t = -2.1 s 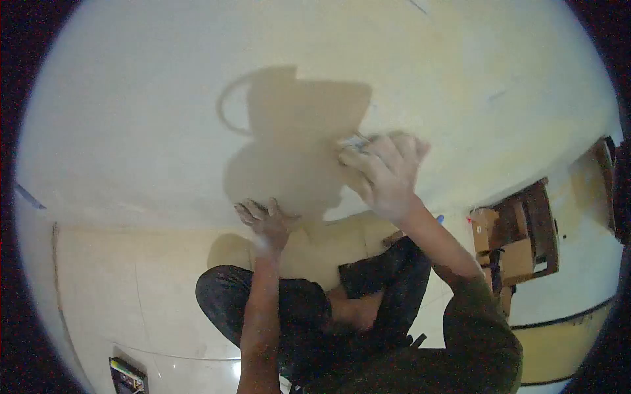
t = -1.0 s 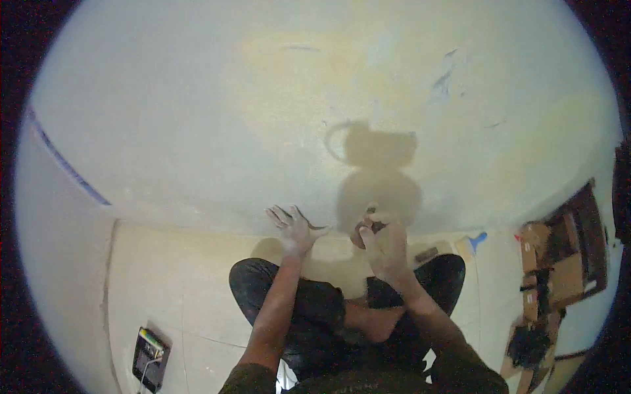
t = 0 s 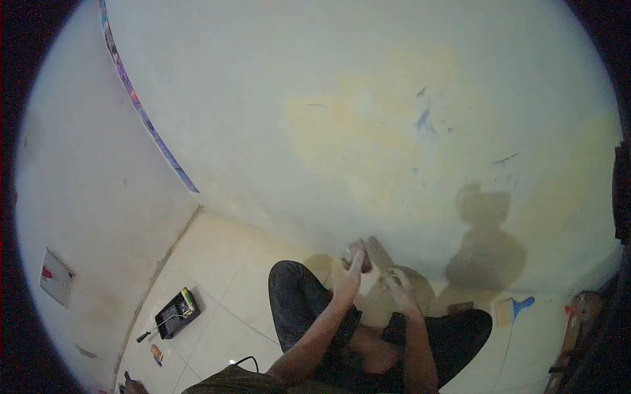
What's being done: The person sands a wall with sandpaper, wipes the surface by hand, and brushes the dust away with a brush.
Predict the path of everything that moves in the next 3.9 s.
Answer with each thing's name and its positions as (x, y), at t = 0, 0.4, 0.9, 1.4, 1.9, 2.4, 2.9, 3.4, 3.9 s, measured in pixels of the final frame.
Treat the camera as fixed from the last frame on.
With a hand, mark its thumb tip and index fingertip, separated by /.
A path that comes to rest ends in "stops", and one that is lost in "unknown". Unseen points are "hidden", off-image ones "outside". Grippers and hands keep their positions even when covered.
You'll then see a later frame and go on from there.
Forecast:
folded sandpaper sheet: (359, 256) (331, 158) (344, 181) (338, 173) (334, 171) (329, 148) (350, 178) (358, 176) (352, 184)
left hand: (361, 253)/(353, 249) (335, 177)/(324, 157) (344, 205)/(340, 180) (341, 194)/(327, 168) (355, 194)/(329, 164) (375, 194)/(326, 154) (388, 211)/(340, 169) (395, 215)/(352, 172) (398, 211)/(349, 178)
right hand: (386, 278)/(387, 272) (378, 284)/(384, 277) (378, 284)/(383, 276) (380, 277)/(393, 264) (418, 232)/(459, 221) (411, 238)/(457, 222) unknown

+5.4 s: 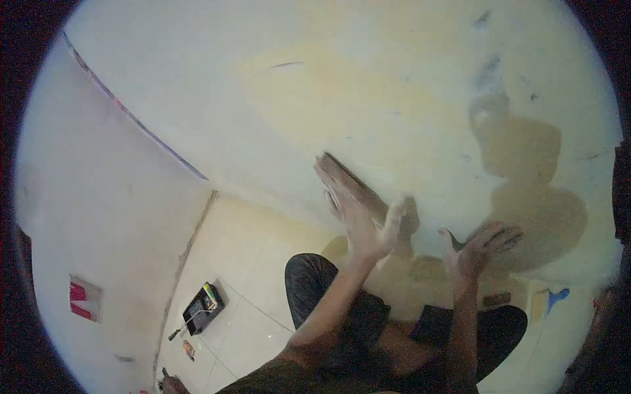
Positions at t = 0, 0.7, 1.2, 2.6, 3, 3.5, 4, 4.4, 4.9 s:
folded sandpaper sheet: (340, 172) (245, 125) (282, 139) (262, 107) (238, 98) (275, 129) (251, 93) (274, 110) (277, 74)
left hand: (388, 194)/(332, 167) (319, 143)/(251, 118) (369, 182)/(269, 125) (337, 164)/(254, 103) (315, 160)/(232, 94) (335, 188)/(266, 119) (324, 161)/(243, 95) (336, 175)/(266, 109) (352, 159)/(276, 98)
right hand: (445, 230)/(501, 222) (453, 231)/(504, 229) (449, 231)/(505, 228) (297, 74)/(246, 22) (378, 215)/(380, 191) (367, 266)/(374, 256) (358, 285)/(363, 265) stops

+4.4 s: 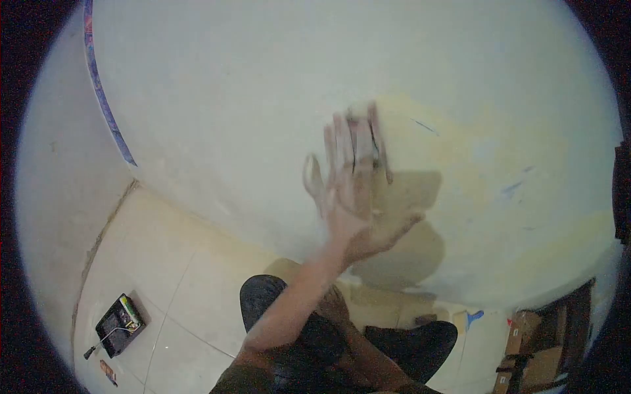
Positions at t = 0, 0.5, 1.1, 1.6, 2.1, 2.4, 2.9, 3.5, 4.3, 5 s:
folded sandpaper sheet: (368, 138) (373, 104) (377, 115) (376, 130) (369, 67) (371, 134) (381, 91) (364, 94) (367, 143) (354, 174)
left hand: (417, 215)/(354, 131) (414, 203)/(365, 126) (414, 196)/(364, 112) (431, 201)/(372, 111) (445, 172)/(368, 60) (427, 201)/(358, 112) (441, 173)/(367, 65) (419, 182)/(353, 89) (399, 204)/(355, 127) (396, 219)/(344, 156)

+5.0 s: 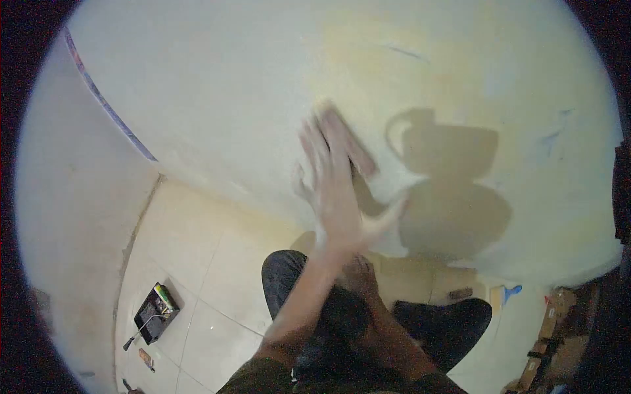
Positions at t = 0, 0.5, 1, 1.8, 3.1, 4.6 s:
folded sandpaper sheet: (344, 139) (329, 141) (287, 85) (306, 99) (279, 66) (381, 178)
left hand: (408, 193)/(325, 118) (396, 188)/(305, 114) (383, 162)/(272, 85) (388, 170)/(283, 85) (375, 139)/(262, 63) (403, 225)/(358, 155)

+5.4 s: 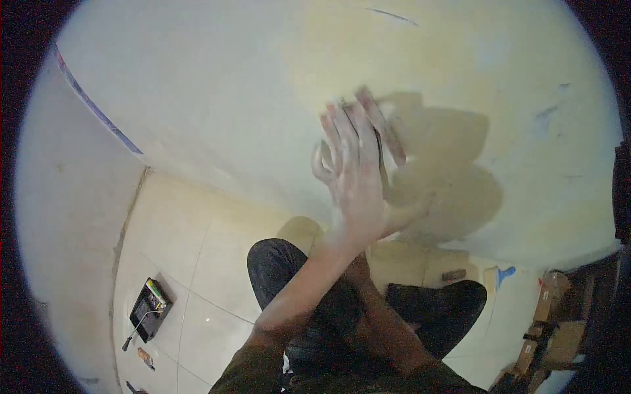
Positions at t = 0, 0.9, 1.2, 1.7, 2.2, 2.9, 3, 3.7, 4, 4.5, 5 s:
folded sandpaper sheet: hidden (364, 141) (365, 148) (349, 120) (336, 121) (338, 158) (331, 168) (274, 176) (283, 190) (321, 216) (315, 206)
right hand: (332, 259)/(338, 241) (334, 256)/(339, 237) (332, 256)/(338, 239) (332, 254)/(337, 237) (332, 256)/(336, 239) (332, 253)/(337, 238) (332, 254)/(338, 239) (335, 243)/(339, 230) (339, 242)/(341, 229) (331, 227)/(338, 214) (334, 234)/(336, 232)

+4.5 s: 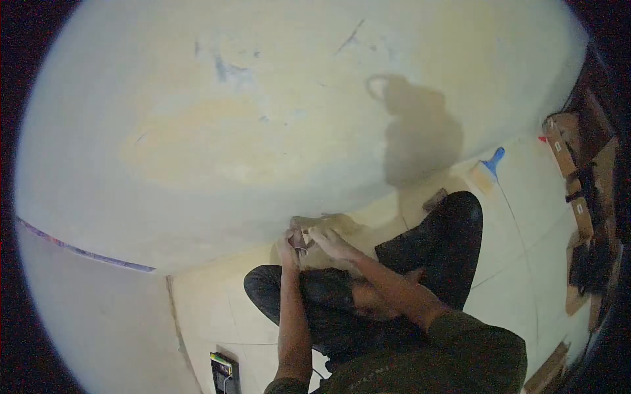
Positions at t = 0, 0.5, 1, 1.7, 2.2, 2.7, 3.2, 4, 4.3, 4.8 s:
folded sandpaper sheet: (297, 237) (286, 233) (280, 234) (284, 232) (286, 244) (291, 239) (255, 238) (259, 234) stops
folded sandpaper sheet: hidden (310, 242) (360, 225) (350, 231) (353, 223) (347, 218) (325, 219) (349, 211) (350, 208) (344, 209)
left hand: (286, 229)/(295, 232) (281, 227)/(290, 231) (283, 225)/(285, 228) (292, 230)/(282, 231) (315, 234)/(287, 237) (317, 234)/(296, 232) (268, 232)/(245, 239) (268, 228)/(256, 226) (276, 226)/(263, 224) (273, 229)/(258, 228)
right hand: (312, 241)/(312, 227) (308, 248)/(313, 244) (362, 232)/(365, 223) (358, 232)/(358, 225) (356, 227)/(357, 220) (352, 223)/(352, 216) (331, 223)/(324, 217) (351, 218)/(347, 202) (350, 215)/(345, 203) (346, 215)/(338, 205)

